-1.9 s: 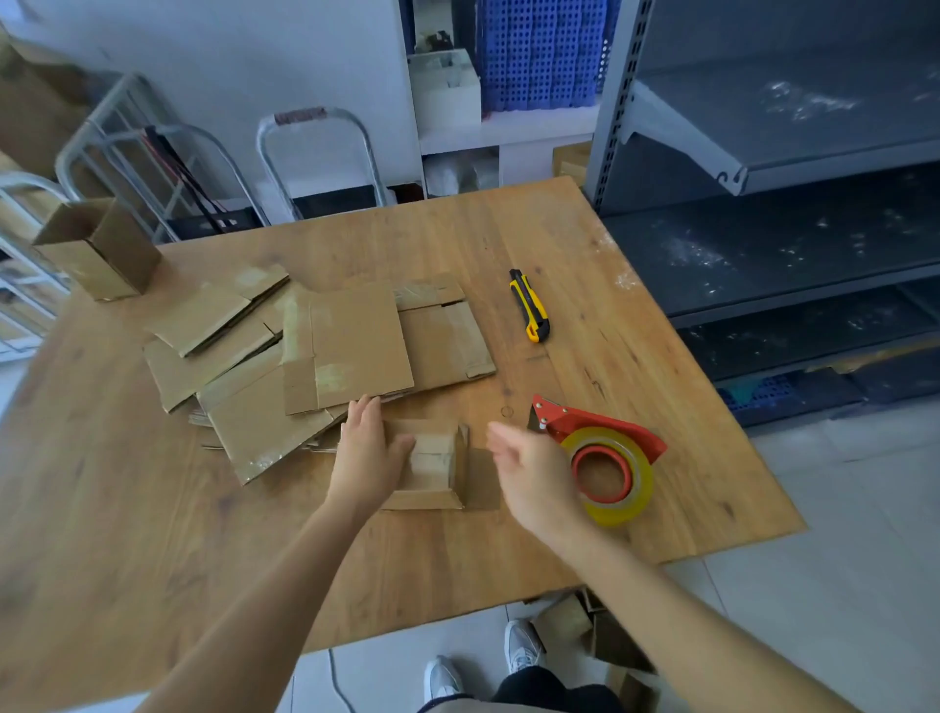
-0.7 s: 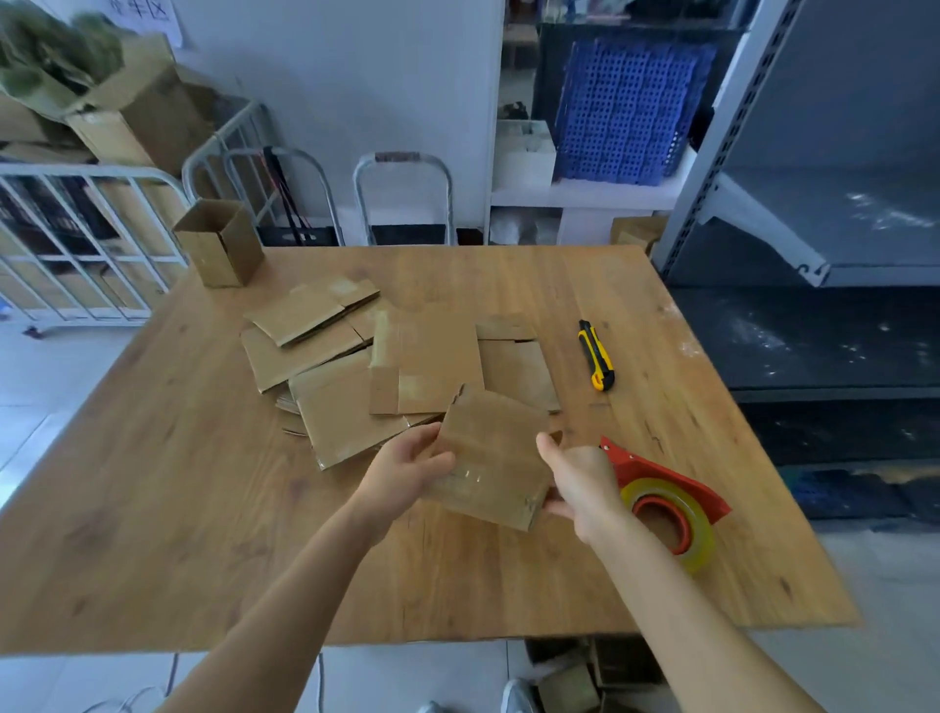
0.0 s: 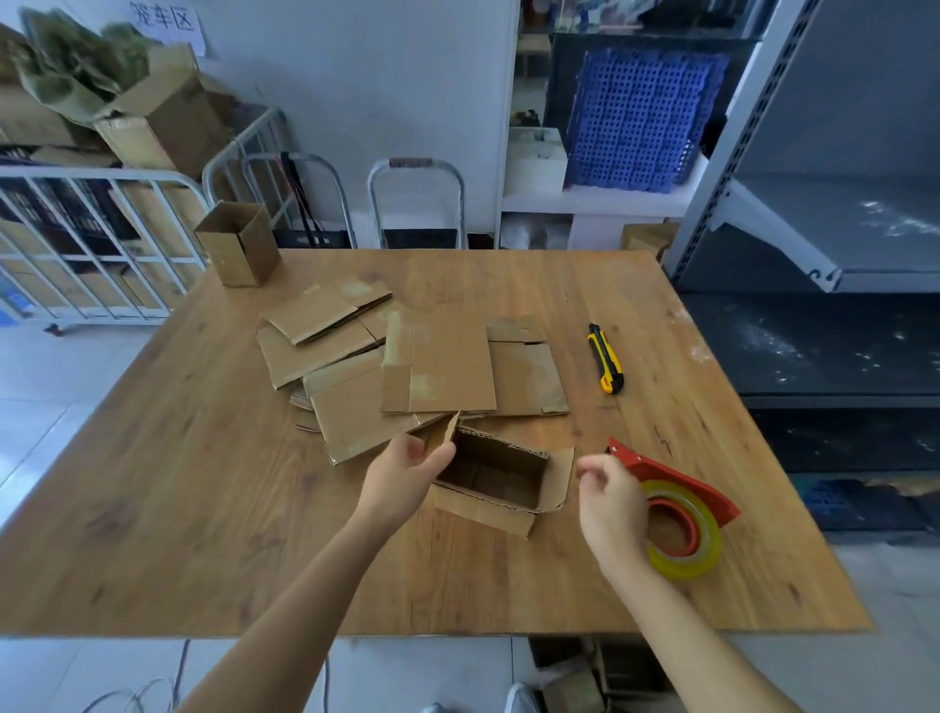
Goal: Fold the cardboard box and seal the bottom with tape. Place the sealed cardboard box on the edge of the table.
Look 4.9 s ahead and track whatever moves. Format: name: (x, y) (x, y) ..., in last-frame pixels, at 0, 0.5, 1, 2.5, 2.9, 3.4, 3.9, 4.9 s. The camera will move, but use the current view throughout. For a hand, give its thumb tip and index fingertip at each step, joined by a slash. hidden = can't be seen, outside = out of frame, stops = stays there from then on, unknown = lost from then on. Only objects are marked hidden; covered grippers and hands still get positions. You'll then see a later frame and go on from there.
small cardboard box with loose flaps: (496, 478) (491, 479) (493, 482) (282, 231) (282, 231) (288, 242) stops
narrow cardboard box: (329, 309) (329, 309) (329, 309) (329, 309) (329, 309) (329, 309) (329, 309) (320, 291)
left hand: (449, 438)/(423, 439) (415, 466)/(423, 466) (423, 445)/(428, 447) (230, 247)/(219, 242) (230, 250)/(221, 246) (238, 265)/(231, 260) (269, 297)/(263, 293) (274, 291)/(245, 242)
right hand: (592, 471)/(577, 461) (539, 432)/(547, 456) (543, 430)/(559, 456) (321, 228)/(314, 234) (307, 232)/(300, 234) (303, 234)/(306, 237) (369, 278)/(377, 280) (375, 283)/(375, 277)

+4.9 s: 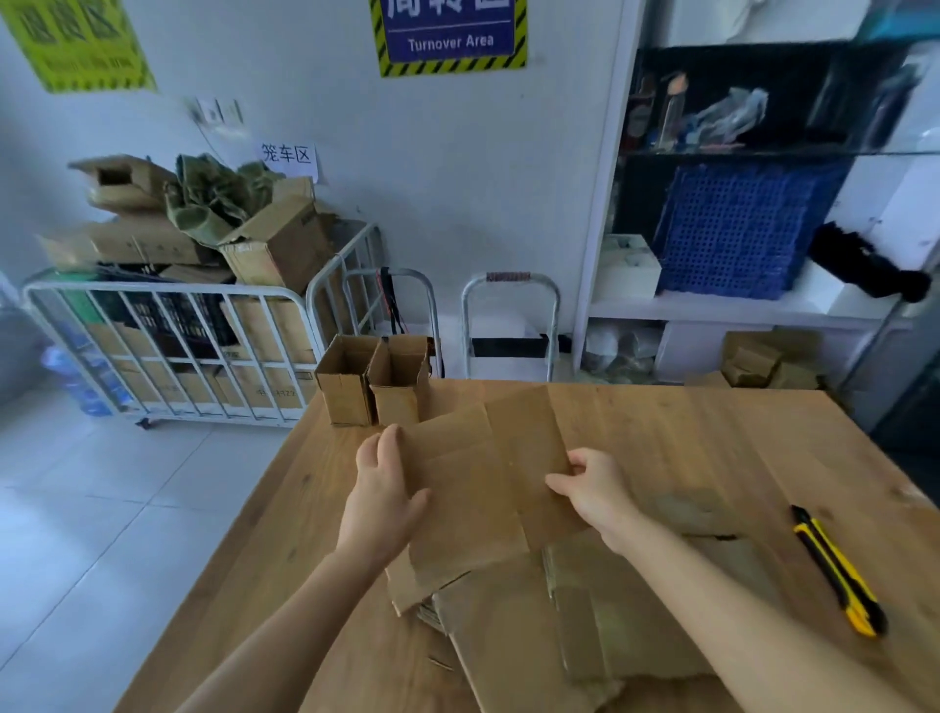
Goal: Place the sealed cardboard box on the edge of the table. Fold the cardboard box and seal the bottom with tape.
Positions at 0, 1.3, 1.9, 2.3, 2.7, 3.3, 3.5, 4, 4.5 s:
narrow cardboard box: (482, 485) outside outside outside outside outside outside outside outside
left hand: (427, 486)/(395, 421) outside outside outside outside outside outside outside outside
right hand: (550, 475)/(550, 466) outside outside outside outside outside outside outside outside

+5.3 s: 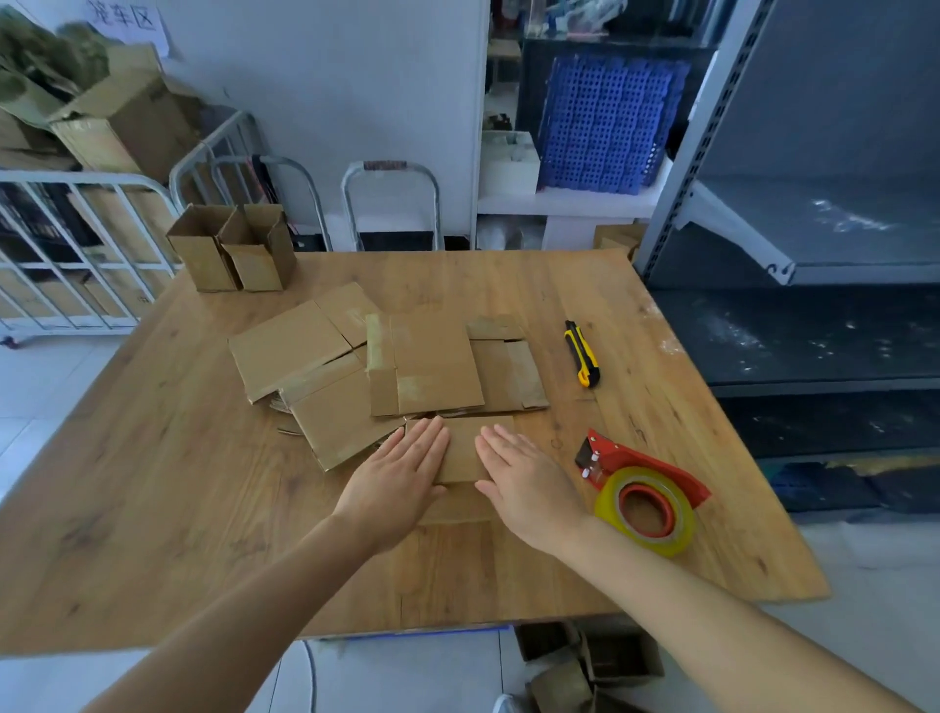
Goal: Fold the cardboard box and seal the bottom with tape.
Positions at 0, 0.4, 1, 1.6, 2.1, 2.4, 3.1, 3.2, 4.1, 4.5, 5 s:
narrow cardboard box: (461, 468) (481, 450) (480, 449) (482, 450) (480, 453) (481, 451) (481, 452) (481, 451) (472, 448) stops
red tape dispenser with yellowish tape roll: (642, 494) (642, 494) (642, 499) (632, 410) (530, 366) (516, 370) (516, 375) (519, 372) (512, 373) (511, 374) (490, 370)
left hand: (445, 480)/(437, 430) (456, 464)/(455, 410) (454, 462)/(447, 418) (457, 462)/(450, 416) (461, 468)/(456, 424) (461, 467)/(456, 427) (460, 471)/(455, 434) (467, 463)/(462, 411) (439, 357)/(443, 363) (432, 363)/(434, 367) (404, 380)/(402, 379)
right hand: (479, 481)/(480, 434) (521, 449)/(517, 405) (639, 502)/(645, 481) (639, 411)/(631, 394) (539, 357)/(518, 320) (518, 361)/(499, 315) (513, 397)/(495, 340) (520, 400)/(499, 339) (515, 406)/(492, 345) (516, 408)/(501, 351) (504, 400)/(477, 346)

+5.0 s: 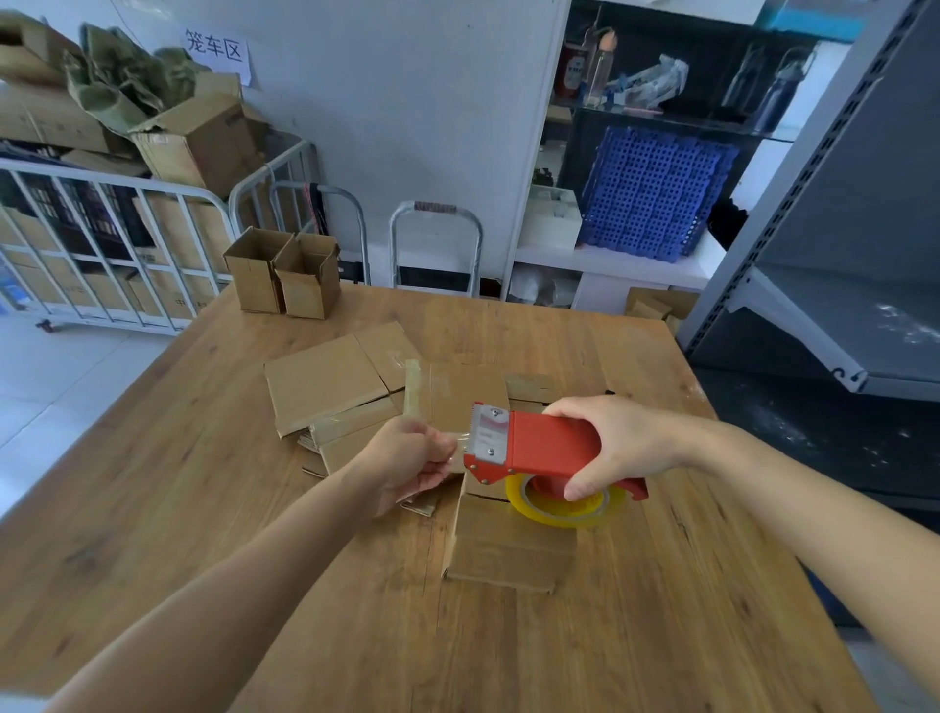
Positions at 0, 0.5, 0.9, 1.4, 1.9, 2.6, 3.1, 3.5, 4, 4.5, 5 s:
red tape dispenser with yellowish tape roll: (555, 462) (576, 449) (626, 495) (645, 503) (641, 510) (631, 513) (627, 517) (627, 518) (626, 519) (628, 515) (644, 479)
left hand: (450, 449)/(450, 449) (433, 446)/(432, 447) (421, 446)/(415, 458) (468, 491)/(418, 440) (473, 492)/(427, 445) (427, 439)/(421, 452) (415, 453)/(415, 466) (434, 486)/(437, 501) (448, 494)/(438, 506) (530, 539)/(508, 453) (531, 542)/(512, 460)
right hand: (562, 493)/(534, 425) (588, 473)/(547, 390) (625, 515)/(588, 439) (645, 496)/(599, 451) (639, 501)/(591, 459) (633, 536)/(591, 465) (631, 540)/(593, 467) (631, 544)/(592, 471) (630, 545)/(593, 470) (633, 538)/(589, 467) (649, 496)/(587, 426)

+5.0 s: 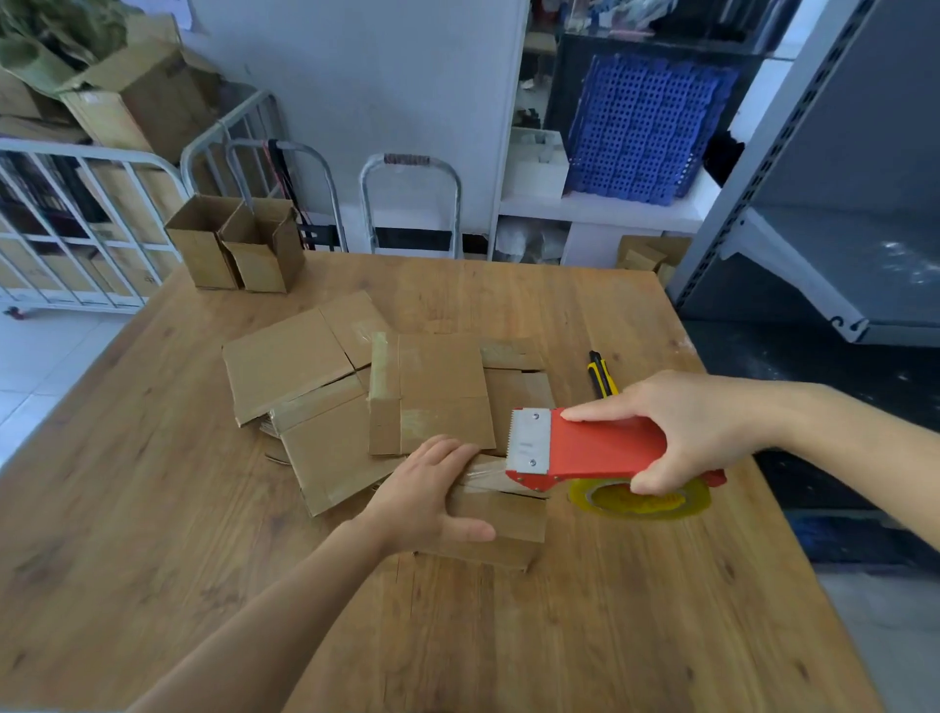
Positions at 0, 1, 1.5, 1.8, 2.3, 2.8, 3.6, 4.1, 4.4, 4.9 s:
narrow cardboard box: (482, 510) (497, 505) (501, 499) (515, 496) (517, 498) (499, 499) stops
red tape dispenser with yellowish tape roll: (617, 462) (666, 515) (673, 518) (729, 536) (696, 539) (663, 529) (652, 524) (689, 552) (682, 554) (689, 563)
left hand: (500, 530)/(482, 440) (506, 529)/(482, 442) (566, 496)/(525, 450) (577, 495)/(520, 458) (572, 499)/(520, 469) (559, 495)/(519, 468) (568, 496)/(520, 462) (554, 493)/(518, 469) stops
right hand: (623, 480)/(555, 404) (678, 553)/(604, 471) (672, 579)/(612, 475) (722, 593)/(664, 488) (679, 566)/(616, 503) (615, 539)/(618, 511) (604, 520)/(604, 501) (664, 536)/(624, 509) (682, 547)/(647, 513) (677, 558)/(659, 542)

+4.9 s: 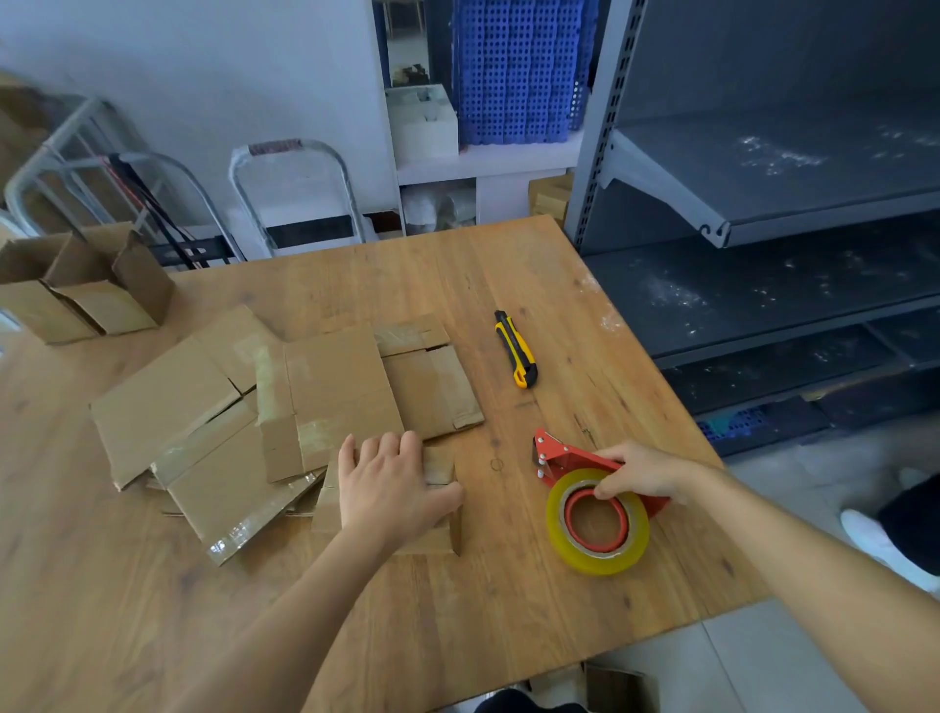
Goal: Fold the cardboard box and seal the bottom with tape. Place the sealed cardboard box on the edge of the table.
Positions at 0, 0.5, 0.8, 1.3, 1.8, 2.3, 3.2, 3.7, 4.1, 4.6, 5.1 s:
narrow cardboard box: (395, 500) (397, 503) (399, 501) (388, 502) (407, 474) (402, 494) (383, 452) (232, 345) (142, 265) (138, 254) (138, 257)
left hand: (458, 476)/(420, 460) (422, 440)/(421, 449) (401, 465)/(334, 418) (379, 469)/(374, 490) (347, 499)/(360, 461) (328, 565)/(342, 514) (297, 516)/(286, 455) (155, 412)/(149, 365) (75, 376)/(77, 332) (87, 323)/(96, 291) (120, 337)/(118, 313)
right hand: (596, 499)/(579, 487) (557, 444)/(539, 412) (459, 488)/(443, 473) (431, 465)/(447, 503) (448, 434)/(467, 457) (453, 526)/(464, 494) (465, 435)/(449, 430) (280, 363)/(269, 346) (168, 291)/(171, 282) (147, 260)/(154, 266) (152, 268)/(158, 261)

